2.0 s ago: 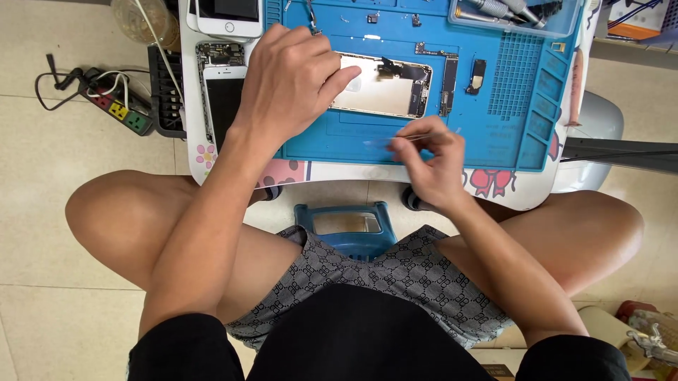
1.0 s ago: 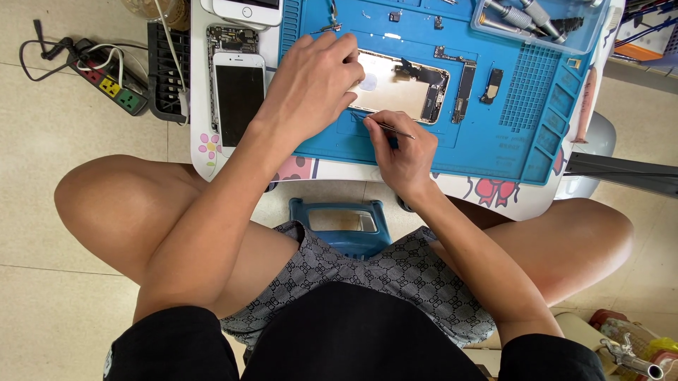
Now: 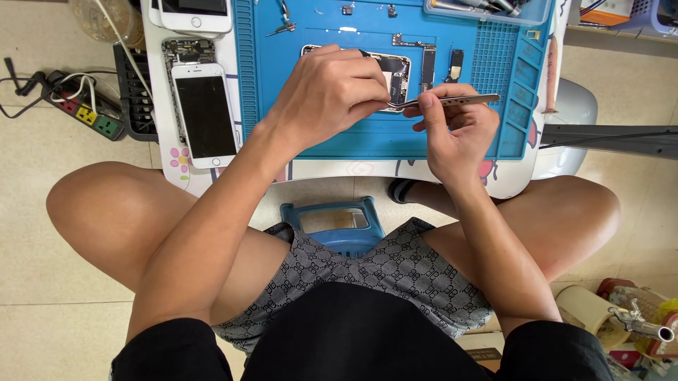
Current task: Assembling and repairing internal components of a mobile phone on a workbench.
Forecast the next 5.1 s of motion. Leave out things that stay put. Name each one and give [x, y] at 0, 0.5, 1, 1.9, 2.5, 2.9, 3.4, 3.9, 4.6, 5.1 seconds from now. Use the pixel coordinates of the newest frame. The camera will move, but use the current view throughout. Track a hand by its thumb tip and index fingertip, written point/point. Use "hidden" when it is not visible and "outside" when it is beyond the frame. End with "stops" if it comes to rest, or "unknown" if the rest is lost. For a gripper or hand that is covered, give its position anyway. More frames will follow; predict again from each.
curved metal tweezers: [445, 102] [466, 118] [451, 143] [446, 144] [466, 120] [437, 108] stops
left hand: [384, 97]/[382, 98] [406, 116]/[407, 112] [403, 118]/[405, 111] [401, 117]/[402, 113] [382, 112]/[391, 106] [374, 123]/[370, 110] [373, 121]/[372, 109] stops
right hand: [421, 96]/[426, 96] [445, 118]/[458, 105] [431, 139]/[432, 131] [428, 140]/[426, 132] [436, 119]/[436, 112] [415, 110]/[414, 106] stops

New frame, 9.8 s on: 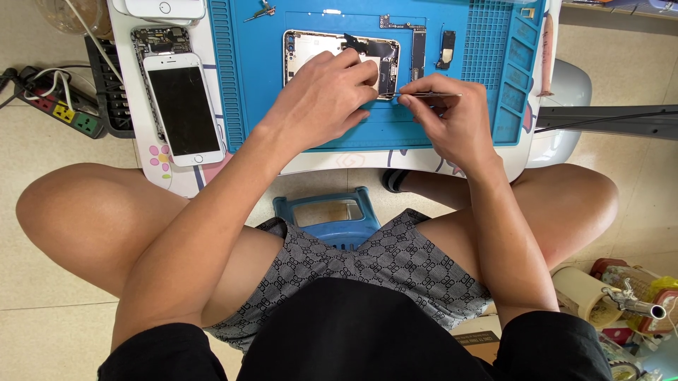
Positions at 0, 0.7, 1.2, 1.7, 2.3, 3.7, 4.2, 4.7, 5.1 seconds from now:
curved metal tweezers: [425, 95] [495, 108] [465, 120] [473, 113] stops
silver precision screwdriver: hidden hidden outside outside outside [429, 85] [411, 92] [406, 93] [404, 93]
left hand: [361, 106]/[365, 95] [362, 106]/[365, 97] [363, 107]/[365, 100] [359, 110]/[366, 100] [362, 96]/[365, 102] [373, 90]/[365, 102] [374, 89]/[366, 102] [366, 93]/[359, 102] [365, 93]/[359, 102]
right hand: [402, 101]/[402, 95] [484, 91]/[482, 86] [470, 126]/[466, 114] outside outside [408, 89]/[411, 82] [392, 95]/[395, 85] stops

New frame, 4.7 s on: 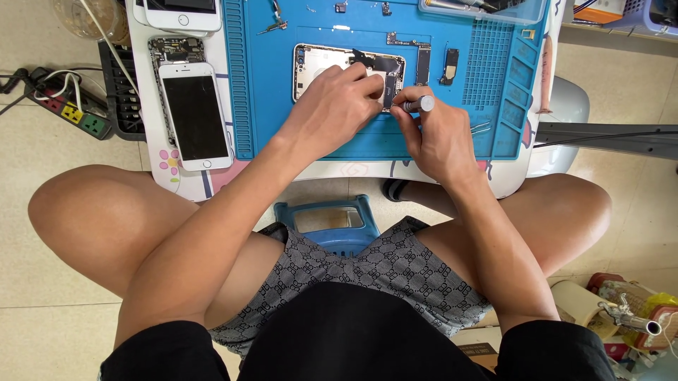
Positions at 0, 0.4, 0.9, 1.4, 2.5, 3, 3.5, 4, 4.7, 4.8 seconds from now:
silver precision screwdriver: [413, 106] [412, 106] [412, 106] [407, 110] [405, 97] [401, 93] [400, 95] [429, 53] [464, 3] outside
left hand: [374, 105]/[366, 113] [373, 104]/[367, 113] [374, 104]/[366, 114] [373, 103]/[365, 109] [372, 102]/[365, 109] [373, 101]/[365, 107] [373, 99]/[364, 106] [374, 101]/[366, 106] [367, 101]/[369, 100] [366, 100]/[371, 99]
right hand: [397, 110]/[400, 99] [397, 111]/[398, 100] [397, 111]/[397, 100] [388, 110]/[394, 102] [399, 88]/[396, 88] [404, 92]/[395, 81] [394, 91]/[390, 83] [398, 87]/[397, 78] outside outside

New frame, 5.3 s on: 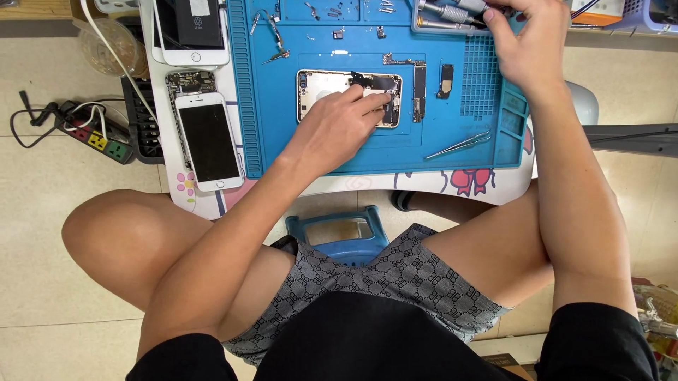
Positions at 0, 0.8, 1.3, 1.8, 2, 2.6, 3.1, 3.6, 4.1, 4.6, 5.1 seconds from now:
curved metal tweezers: [459, 146] [470, 145] [504, 138] [479, 140] [454, 135] [453, 133] [461, 133] [473, 126] stops
left hand: [372, 118]/[379, 114] [346, 112]/[350, 111] [342, 111]/[344, 110] [342, 113]/[344, 114] [342, 115]/[346, 117] [349, 115]/[350, 115] [395, 127]/[392, 134] [393, 112]/[389, 123] [394, 119]/[396, 122] [398, 117]/[396, 129] [398, 118]/[396, 129]
right hand: [490, 9]/outside [477, 142]/[469, 127] [484, 132]/[489, 125] [453, 128]/[459, 121] [432, 129]/[435, 122] [432, 130]/[432, 124] [435, 128]/[430, 128] [446, 118]/[441, 117] [440, 121]/[442, 112] [440, 119]/[436, 118] [438, 121]/[434, 120]

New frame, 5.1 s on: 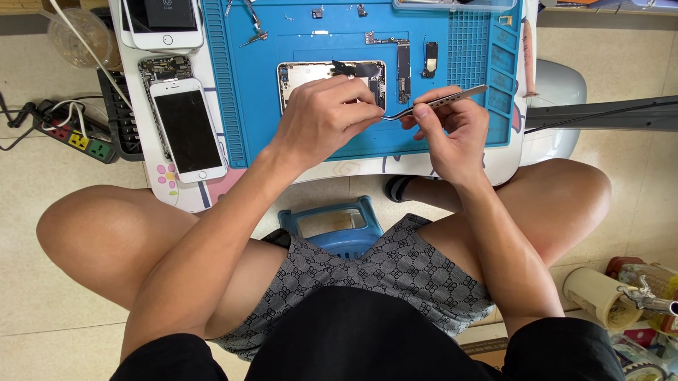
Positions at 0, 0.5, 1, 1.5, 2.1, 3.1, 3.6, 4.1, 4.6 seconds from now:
curved metal tweezers: [438, 102] [438, 102] [438, 102] [431, 110] [406, 125] [335, 146] [416, 102] [456, 108] [437, 139]
left hand: [377, 105]/[375, 117] [377, 105]/[376, 118] [376, 109]/[377, 119] [328, 105]/[332, 105] [319, 93]/[320, 98] [321, 98]/[324, 104] [364, 109]/[360, 116] [383, 108]/[389, 110] [381, 114]/[387, 112]
right hand: [418, 107]/[414, 107] [420, 106]/[415, 105] [419, 105]/[414, 106] [416, 113]/[415, 108] [379, 129]/[382, 118] [323, 151]/[321, 143] [394, 104]/[389, 106] [435, 106]/[441, 100] [415, 123]/[413, 133]

